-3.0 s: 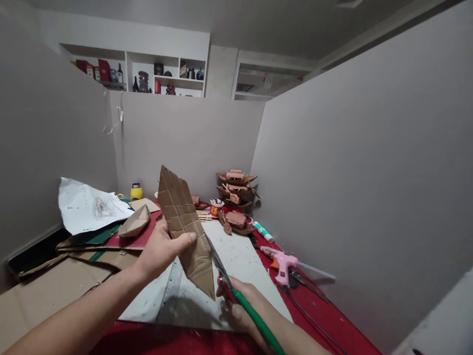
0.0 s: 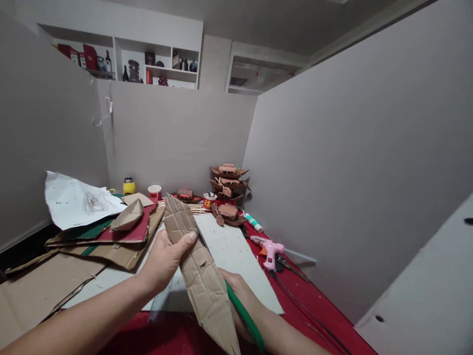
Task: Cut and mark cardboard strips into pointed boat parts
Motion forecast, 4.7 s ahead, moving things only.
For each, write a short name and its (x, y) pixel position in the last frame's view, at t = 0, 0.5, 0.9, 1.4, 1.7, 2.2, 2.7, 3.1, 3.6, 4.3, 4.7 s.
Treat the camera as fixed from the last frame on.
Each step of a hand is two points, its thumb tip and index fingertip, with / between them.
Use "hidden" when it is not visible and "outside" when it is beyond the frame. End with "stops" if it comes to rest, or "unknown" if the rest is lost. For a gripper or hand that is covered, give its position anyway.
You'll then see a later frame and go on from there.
pointed cardboard strip with green back: (200, 273) (198, 275) (205, 284) (211, 293) (202, 293) (194, 328) (218, 252) (207, 244) (180, 232) (182, 230) (168, 213)
green and orange scissors: hidden (232, 301) (235, 303) (240, 306) (230, 275) (233, 259) (286, 235) (283, 246) (268, 257) (241, 260) (229, 269)
left hand: (197, 229)/(197, 226) (192, 225)/(192, 223) (199, 232)/(199, 228) (210, 246)/(206, 252) (210, 249)/(205, 254) (225, 290)/(225, 293) unknown

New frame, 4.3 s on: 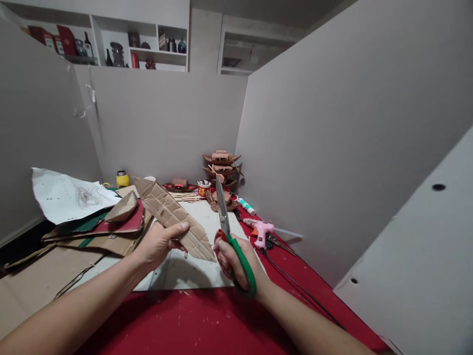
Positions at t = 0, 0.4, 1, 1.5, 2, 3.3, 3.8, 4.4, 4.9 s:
pointed cardboard strip with green back: (172, 217) (157, 202) (157, 202) (157, 203) (168, 212) (181, 238) (185, 241) (195, 257) (201, 275)
green and orange scissors: (228, 240) (218, 249) (213, 255) (213, 258) (211, 257) (217, 267) (221, 273) (227, 279) (216, 264)
left hand: (191, 224)/(188, 218) (176, 211)/(177, 204) (177, 213)/(178, 209) (177, 213)/(178, 209) (184, 223)/(186, 218) (180, 215)/(181, 206) (183, 215)/(183, 207) (184, 217)/(185, 209) (190, 225)/(192, 220)
right hand: (217, 243)/(218, 253) (215, 257)/(208, 259) (209, 262)/(212, 272) (205, 261)/(216, 278) (203, 262)/(213, 276) (201, 271)/(208, 280) unknown

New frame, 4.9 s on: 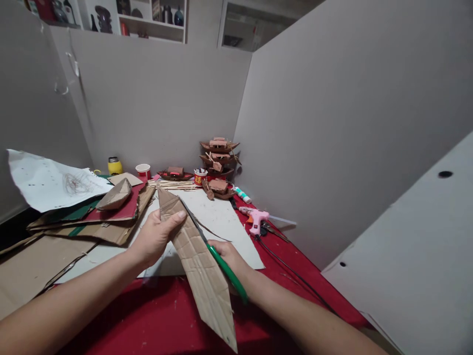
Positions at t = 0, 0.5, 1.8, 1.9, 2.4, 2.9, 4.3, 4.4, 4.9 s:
pointed cardboard strip with green back: (198, 263) (190, 274) (168, 283) (175, 284) (165, 285) (162, 308) (183, 231) (181, 220) (136, 217)
green and orange scissors: (213, 251) (212, 246) (209, 250) (210, 248) (211, 250) (218, 235) (263, 209) (268, 209) (219, 247)
left hand: (187, 212)/(189, 207) (192, 222)/(193, 219) (188, 221)/(190, 223) (192, 225)/(193, 229) (190, 228)/(191, 232) (206, 273)/(188, 275) unknown
right hand: (196, 257)/(195, 263) (201, 249)/(210, 261) (198, 255)/(208, 265) (198, 255)/(208, 262) (198, 255)/(213, 266) (202, 247)/(210, 256) (238, 212)/(239, 221) (241, 209)/(240, 217) (201, 253)/(206, 260)

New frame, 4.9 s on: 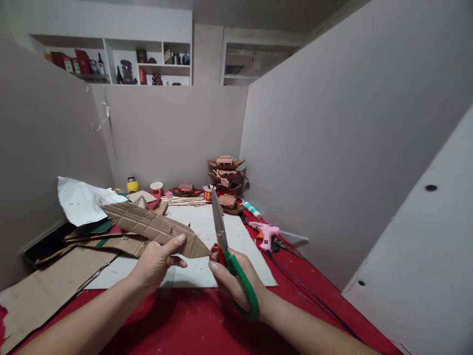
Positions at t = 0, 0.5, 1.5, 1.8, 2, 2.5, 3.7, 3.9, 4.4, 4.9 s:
pointed cardboard strip with green back: (155, 228) (150, 222) (150, 230) (151, 231) (152, 231) (160, 235) (178, 261) (174, 292) (166, 292) (187, 298)
green and orange scissors: (226, 256) (206, 249) (208, 260) (210, 264) (211, 262) (209, 245) (228, 231) (212, 251) (225, 238) (232, 235)
left hand: (187, 237)/(188, 233) (175, 230)/(179, 227) (178, 238)/(183, 239) (177, 238)/(180, 244) (177, 240)/(179, 247) (181, 239)/(187, 255) (187, 264)/(192, 241) (190, 252)/(196, 250) (191, 245)/(189, 255) (211, 248)/(210, 260)
right hand: (209, 261)/(215, 269) (203, 263)/(208, 264) (206, 281)/(215, 278) (206, 280)/(218, 283) (206, 278)/(218, 282) (204, 253)/(211, 269) (224, 247)/(229, 249) (220, 268)/(221, 267) (228, 244)/(233, 247) (212, 251)/(215, 262)

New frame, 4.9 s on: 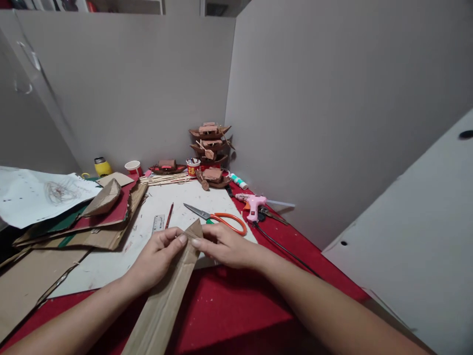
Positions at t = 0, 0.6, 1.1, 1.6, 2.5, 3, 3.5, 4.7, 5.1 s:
pointed cardboard strip with green back: (164, 301) (170, 292) (191, 245) (183, 239) (188, 247) (194, 229) (194, 226) (196, 232) (198, 234)
left hand: (191, 237)/(191, 249) (194, 239)/(195, 250) (192, 265)/(195, 249) (186, 253)/(186, 240) (200, 272)/(196, 245) (207, 236)/(211, 226) (185, 234)/(202, 209) (178, 237)/(201, 209) (191, 239)/(204, 211)
right hand: (193, 240)/(198, 249) (196, 230)/(198, 243) (207, 231)/(197, 217) (211, 226)/(198, 233) (207, 225)/(206, 232) (221, 209)/(216, 216) (217, 210)/(213, 227) (213, 215)/(218, 225) (214, 217)/(220, 226)

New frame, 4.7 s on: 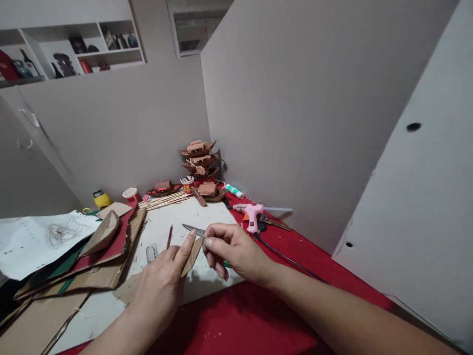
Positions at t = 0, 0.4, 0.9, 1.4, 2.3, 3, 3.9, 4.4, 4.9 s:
pointed cardboard strip with green back: (189, 259) (191, 262) (190, 263) (190, 264) (192, 259) (188, 264) (183, 265) (173, 321) (174, 328)
left hand: (175, 266)/(193, 234) (188, 267)/(196, 235) (189, 269)/(196, 235) (183, 270)/(193, 234) (188, 267)/(197, 233) (189, 270)/(197, 239) (193, 259)/(201, 250) (200, 268)/(205, 286) (199, 260)/(205, 276)
right hand: (200, 241)/(208, 251) (202, 243)/(210, 251) (207, 239)/(209, 254) (204, 243)/(210, 254) (205, 248)/(207, 259) (203, 246)/(200, 269) (198, 260)/(203, 272) (197, 256)/(193, 262) (202, 261)/(198, 267)

